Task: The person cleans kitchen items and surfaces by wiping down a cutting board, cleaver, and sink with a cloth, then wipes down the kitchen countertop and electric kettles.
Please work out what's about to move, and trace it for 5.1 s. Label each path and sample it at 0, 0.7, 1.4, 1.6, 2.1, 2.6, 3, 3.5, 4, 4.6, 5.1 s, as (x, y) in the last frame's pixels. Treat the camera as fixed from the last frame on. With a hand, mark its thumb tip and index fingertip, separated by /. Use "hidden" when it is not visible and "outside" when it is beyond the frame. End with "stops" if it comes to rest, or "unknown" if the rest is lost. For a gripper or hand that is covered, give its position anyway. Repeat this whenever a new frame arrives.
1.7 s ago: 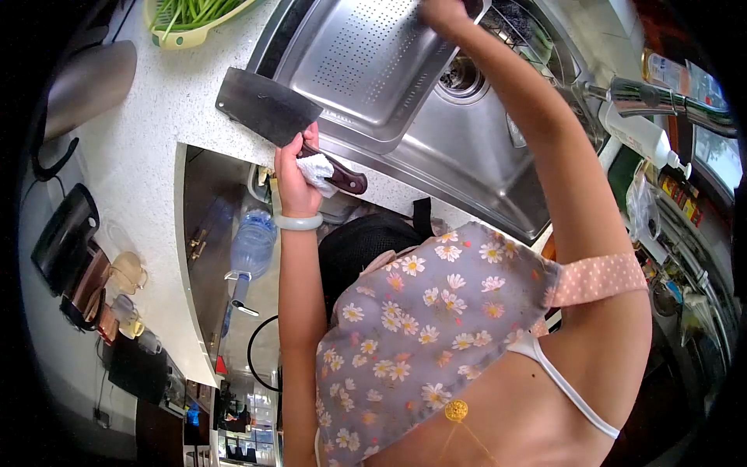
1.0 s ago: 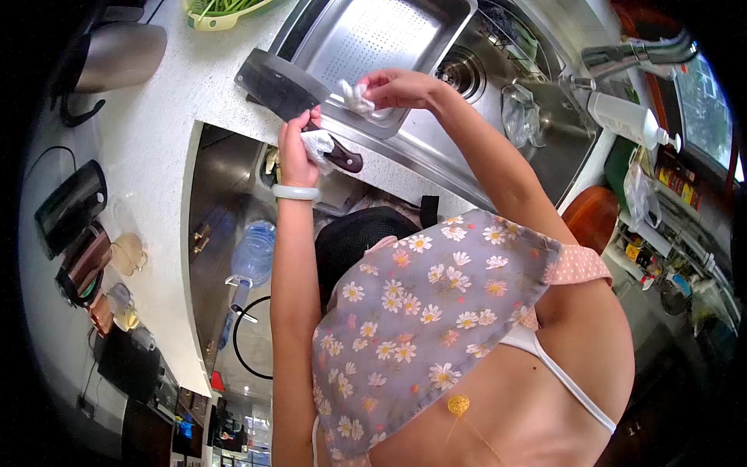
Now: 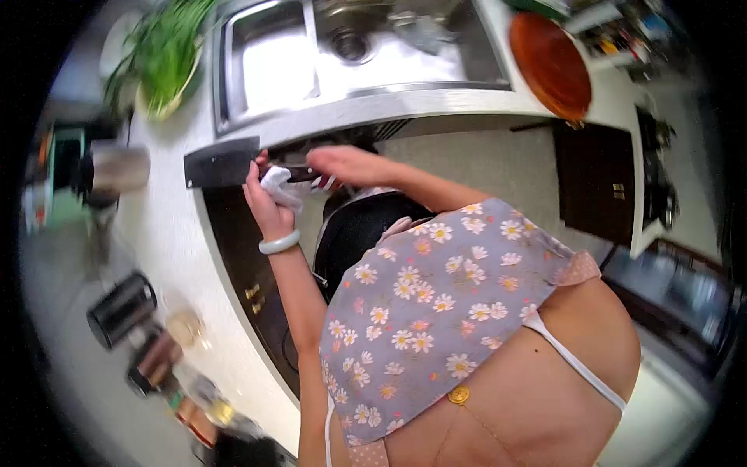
cleaver with dark handle: (239, 165) (364, 90) (439, 79) (468, 17) stops
crumpled white tissue wad: (279, 187) (306, 169) (332, 152) (314, 178) (290, 223) (300, 225) (316, 234) (298, 267) (283, 209) (277, 203) (282, 234)
white wiping cloth: hidden (602, 7) (602, 7) (602, 7) (515, 6) outside (249, 217) (256, 327) (222, 157) (211, 129) (247, 59)
left hand: (251, 164)/(260, 157) (374, 123)/(382, 122) (311, 123)/(319, 123) (290, 151)/(301, 148) (258, 203)/(270, 196) (265, 204)/(270, 193) (286, 208)/(280, 200) (263, 249)/(262, 261) (244, 203)/(244, 203) (238, 188)/(240, 187) (244, 223)/(245, 220)
right hand: (309, 162)/(310, 171) (417, 136)/(422, 122) (471, 106)/(477, 98) (497, 61)/(500, 52) (472, 65)/(472, 65) (360, 63)/(356, 65) (296, 150)/(285, 144) (257, 193)/(246, 198) (257, 111)/(247, 122) (272, 87)/(266, 96) (361, 113)/(368, 105)

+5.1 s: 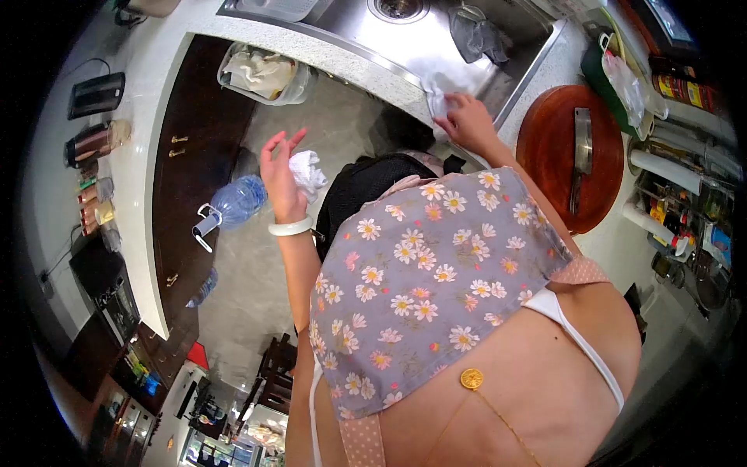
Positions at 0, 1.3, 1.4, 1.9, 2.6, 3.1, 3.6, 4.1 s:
crumpled white tissue wad: (307, 173) (319, 207) (321, 213) (322, 194) (329, 197) (322, 212) (305, 208) (296, 200)
white wiping cloth: (438, 98) (394, 51) (368, 36) (455, 75) (424, 52) (430, 71) (358, 48) outside
left hand: (282, 141)/(284, 136) (299, 182)/(296, 176) (299, 190)/(297, 184) (302, 169)/(299, 165) (306, 172)/(304, 168) (297, 190)/(295, 185) (281, 193)/(277, 186) (268, 187)/(265, 181)
right hand: (442, 121)/(452, 119) (386, 63)/(387, 63) (361, 48)/(357, 47) (454, 101)/(450, 100) (423, 78)/(425, 79) (430, 94)/(432, 80) (365, 100)/(361, 59) (337, 13)/outside

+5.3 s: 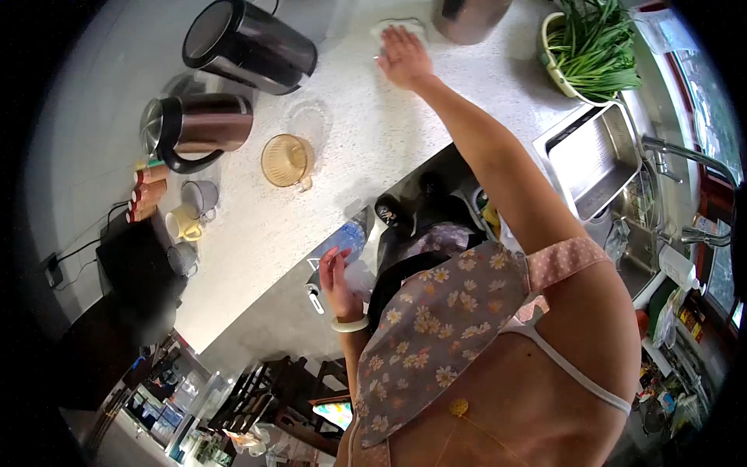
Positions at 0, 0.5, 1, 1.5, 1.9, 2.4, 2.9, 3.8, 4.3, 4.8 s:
crumpled white tissue wad: (358, 278) (326, 261) (315, 266) (316, 263) (307, 299) (314, 341) (311, 332) (315, 353) (286, 387) (290, 384)
white wiping cloth: (398, 32) (440, 108) (377, 179) (403, 161) (362, 186) (272, 186) (264, 264) (264, 270) (227, 315) (273, 268)
left hand: (338, 258)/(337, 249) (308, 243)/(306, 233) (295, 248)/(294, 239) (297, 245)/(296, 236) (288, 287)/(287, 281) (297, 336)/(297, 333) (294, 330)/(294, 325) (301, 352)/(301, 348) (279, 385)/(278, 382) (278, 381)/(278, 377)
right hand: (375, 63)/(380, 36) (438, 125)/(437, 99) (382, 174)/(369, 170) (420, 150)/(398, 147) (354, 222)/(349, 195) (269, 217)/(265, 194) (277, 292)/(262, 275) (273, 298)/(262, 279) (230, 327)/(222, 313) (276, 284)/(271, 266)

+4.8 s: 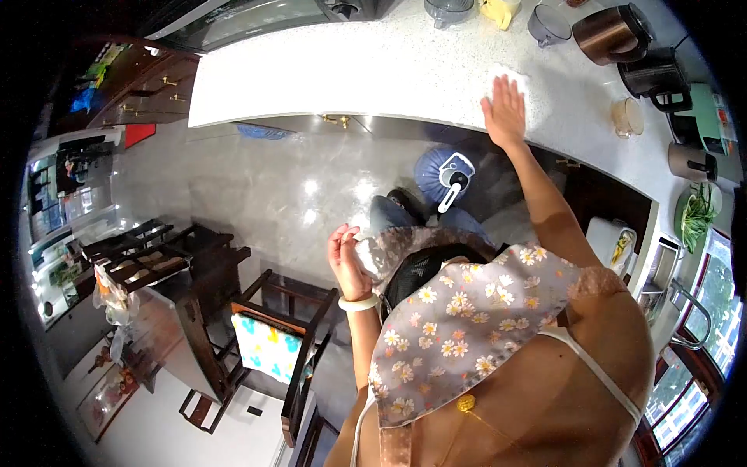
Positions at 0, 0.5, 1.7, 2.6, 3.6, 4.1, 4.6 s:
crumpled white tissue wad: (371, 256) (270, 228) (251, 212) (317, 185) (433, 233) (553, 102) hidden
white wiping cloth: (505, 85) (321, 51) (433, 70) (470, 40) (553, 120) (563, 53) (548, 24)
left hand: (346, 237)/(345, 228) (255, 214)/(255, 207) (242, 194)/(247, 189) (313, 159)/(318, 154) (428, 200)/(430, 188) (552, 79)/(541, 65) (551, 57)/(542, 52)
right hand: (480, 99)/(496, 78) (293, 72)/(311, 45) (403, 76)/(429, 64) (448, 50)/(454, 34) (533, 131)/(544, 114) (552, 56)/(554, 43) (535, 28)/(537, 17)

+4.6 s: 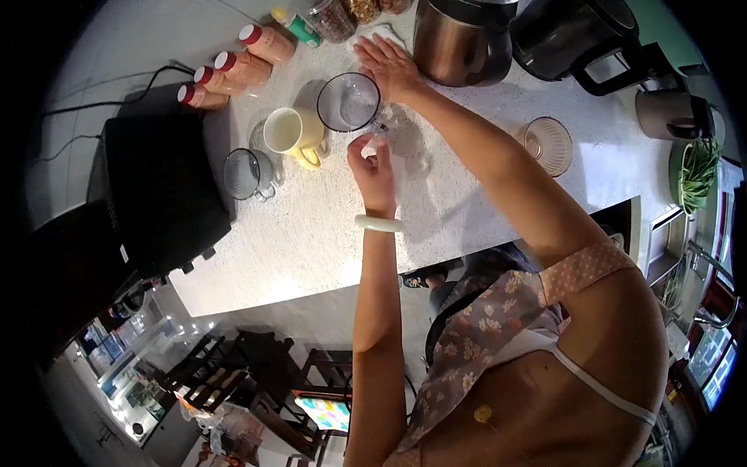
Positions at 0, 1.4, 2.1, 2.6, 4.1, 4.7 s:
white wiping cloth: (378, 42) (464, 259) (567, 195) (562, 31) (579, 16) (621, 102)
gray glass cup with dark rim: (349, 103) (357, 252) stops
left hand: (382, 142)/(371, 135) (363, 276)/(366, 273) (366, 307)/(354, 299) (418, 290)/(403, 286) (478, 215)/(457, 213) (468, 218)/(457, 204)
right hand: (363, 70)/(358, 46) (498, 239)/(466, 239) (554, 215)/(560, 190) (564, 36)/(562, 18) (573, 10)/(583, 8) (603, 103)/(616, 95)

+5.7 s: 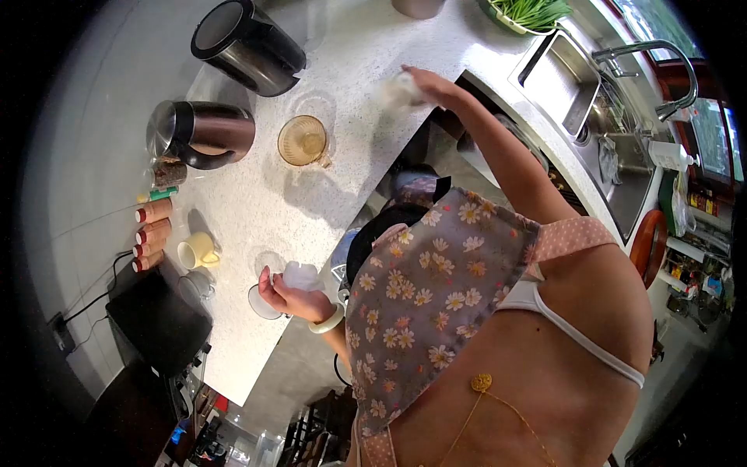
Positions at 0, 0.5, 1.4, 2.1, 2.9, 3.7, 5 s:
crumpled white tissue wad: (301, 277) (303, 249) (290, 126) hidden hidden (299, 67) hidden
white wiping cloth: (402, 90) (360, 70) (333, 34) (231, 25) (219, 44) (275, 30) (230, 48)
left hand: (274, 278)/(267, 270) (276, 251)/(269, 244) (281, 118)/(261, 109) (293, 45)/(279, 53) (291, 46)/(277, 54) (289, 42)/(284, 45) (282, 56)/(274, 58)
right hand: (398, 73)/(391, 81) (350, 83)/(341, 63) (333, 31)/(322, 28) (237, 17)/(218, 30) (222, 31)/(209, 44) (281, 29)/(272, 20) (251, 43)/(235, 44)

